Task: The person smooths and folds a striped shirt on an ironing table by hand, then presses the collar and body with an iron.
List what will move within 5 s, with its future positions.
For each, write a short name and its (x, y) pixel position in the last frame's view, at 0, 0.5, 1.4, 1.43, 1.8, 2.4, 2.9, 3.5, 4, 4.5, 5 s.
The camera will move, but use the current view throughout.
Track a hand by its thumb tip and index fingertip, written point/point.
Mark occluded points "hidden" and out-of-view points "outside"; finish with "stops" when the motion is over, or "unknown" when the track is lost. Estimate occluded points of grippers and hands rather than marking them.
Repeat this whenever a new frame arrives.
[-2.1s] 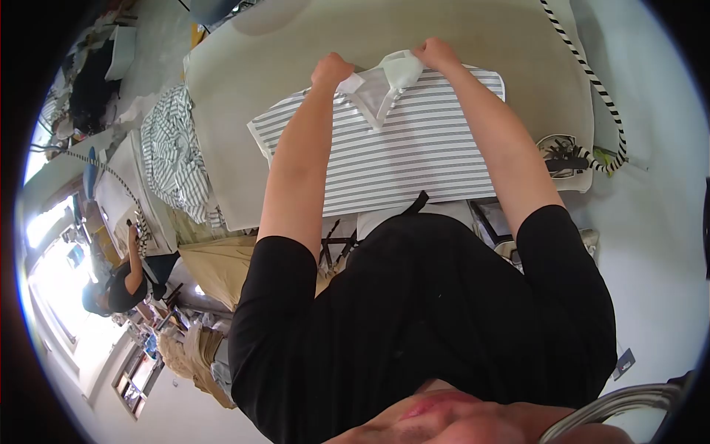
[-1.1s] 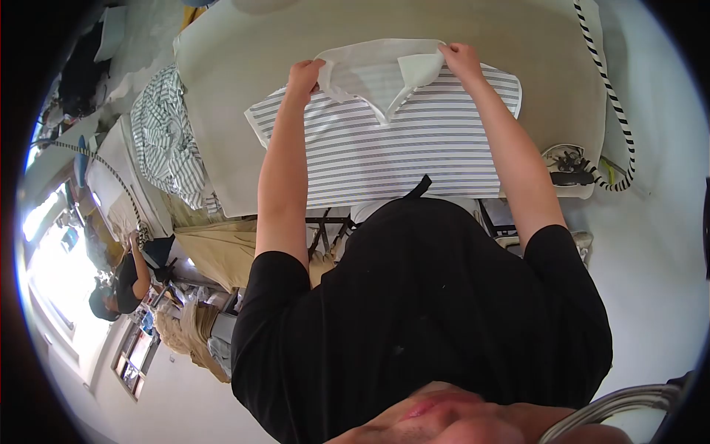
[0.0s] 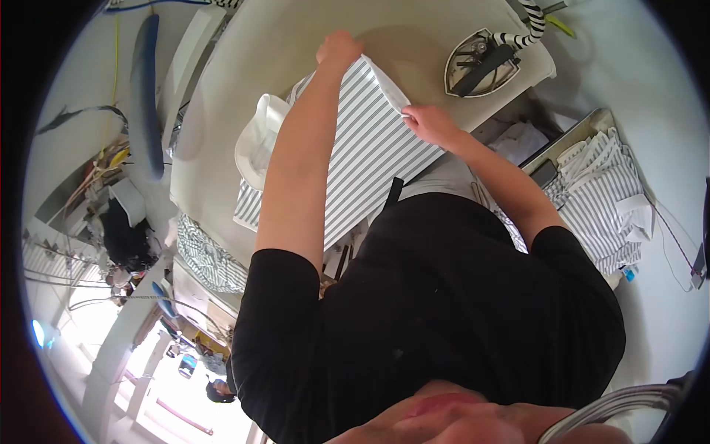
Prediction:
grey and white striped shirt with white collar: (344, 159) (338, 156) (327, 167) (327, 167) (326, 166) (324, 159) (331, 164) (337, 163) stops
left hand: (358, 46)/(346, 48) (346, 74)/(339, 72) (299, 103)/(296, 94) (299, 104)/(295, 95) (289, 104)/(278, 109) (304, 78)/(293, 73) (364, 45)/(355, 43) (376, 74)/(372, 63) (414, 111)/(413, 107) (415, 102)/(414, 100) (399, 102)/(400, 97)
right hand: (405, 117)/(404, 112) (366, 74)/(370, 82) (360, 40)/(358, 42) (360, 39)/(359, 39) (353, 43)/(354, 41) (358, 46)/(358, 41) (407, 124)/(411, 116) (410, 107)/(417, 101) (429, 131)/(433, 125) (416, 122)/(420, 119) (409, 107)/(418, 105)

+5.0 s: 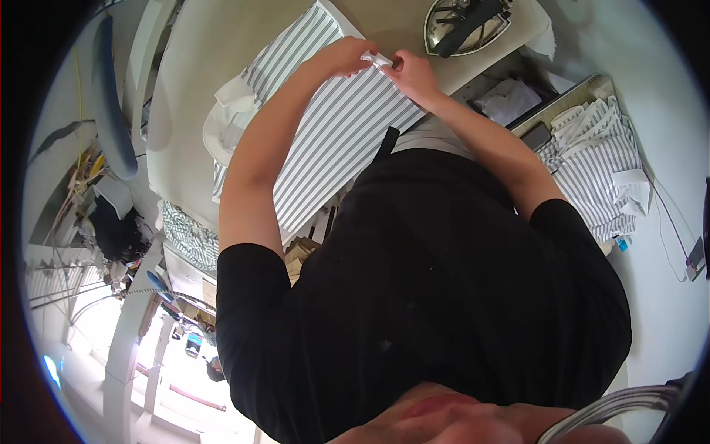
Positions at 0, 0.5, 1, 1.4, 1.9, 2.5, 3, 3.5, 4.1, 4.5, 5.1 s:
grey and white striped shirt with white collar: (311, 135) (308, 130) (307, 133) (307, 132) (301, 133) (301, 141) (301, 146) (298, 144) (303, 139) (301, 140) (308, 140)
steam iron with black handle and striped cord: (466, 24) (466, 24) (466, 24) (466, 24) (466, 24) (466, 24) (455, 25) (453, 42) (449, 32) (451, 30) (461, 28)
left hand: (370, 63)/(372, 57) (381, 65)/(387, 67) (317, 25)/(320, 18) (328, 15)/(323, 4) (388, 92)/(371, 63) (398, 93)/(389, 64) (389, 82)/(383, 55) (385, 72)/(379, 44) (384, 68)/(365, 36) (382, 68)/(364, 31) (379, 64)/(379, 39)
right hand: (382, 68)/(393, 65) (383, 71)/(389, 76) (387, 69)/(389, 72) (392, 66)/(397, 69) (383, 72)/(388, 78) (395, 73)/(398, 71) (468, 35)/(437, 13) (457, 50)/(442, 28) (456, 22)/(436, 1) (456, 23)/(447, 7) (388, 66)/(394, 61)

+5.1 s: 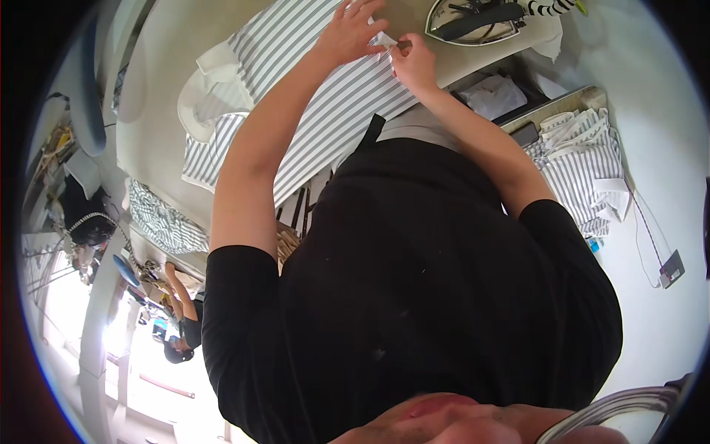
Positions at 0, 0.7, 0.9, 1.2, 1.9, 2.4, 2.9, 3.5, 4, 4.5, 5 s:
grey and white striped shirt with white collar: (294, 117) (288, 116) (288, 114) (288, 114) (288, 119) (297, 125) (292, 125) (290, 119) (287, 120) (281, 127) (281, 127)
steam iron with black handle and striped cord: (472, 19) (472, 19) (472, 19) (472, 19) (472, 19) (469, 16) (399, 60) (412, 48) (357, 9) (336, 1) (422, 44)
left hand: (383, 43)/(388, 18) outside outside outside outside outside outside outside (288, 7)/(281, 1) (327, 83)/(322, 75) (297, 58)/(293, 52)
right hand: (391, 47)/(397, 43) (394, 47)/(398, 48) (395, 48)/(395, 46) (394, 51)/(391, 48) (386, 42)/(394, 52) (464, 39)/(442, 5) (391, 65)/(394, 28) (378, 48)/(399, 28) outside outside (426, 59)/(407, 46)

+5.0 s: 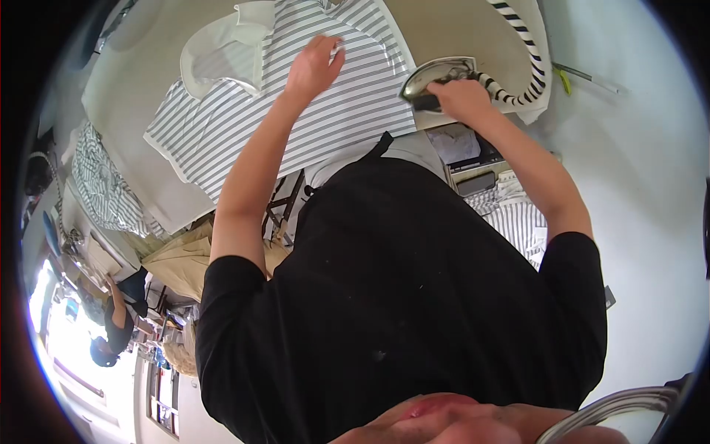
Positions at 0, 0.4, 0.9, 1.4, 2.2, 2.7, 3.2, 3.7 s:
grey and white striped shirt with white collar: (283, 113) (287, 108) (288, 111) (286, 113) (281, 101) (287, 102) (282, 97) (279, 98)
steam iron with black handle and striped cord: (440, 83) (474, 82) (442, 42) (435, 52) (475, 82) stops
left hand: (341, 51)/(340, 44) (403, 81)/(407, 69) (413, 96)/(421, 77) (398, 89)/(401, 69) outside (297, 11)/(286, 3) (371, 32)/(375, 7) (327, 8)/outside
right hand: (444, 98)/(431, 81) (479, 89)/(480, 62) (444, 42)/(442, 32) (445, 68)/(435, 63) (391, 2)/outside outside (409, 2)/outside (495, 95)/(481, 66)

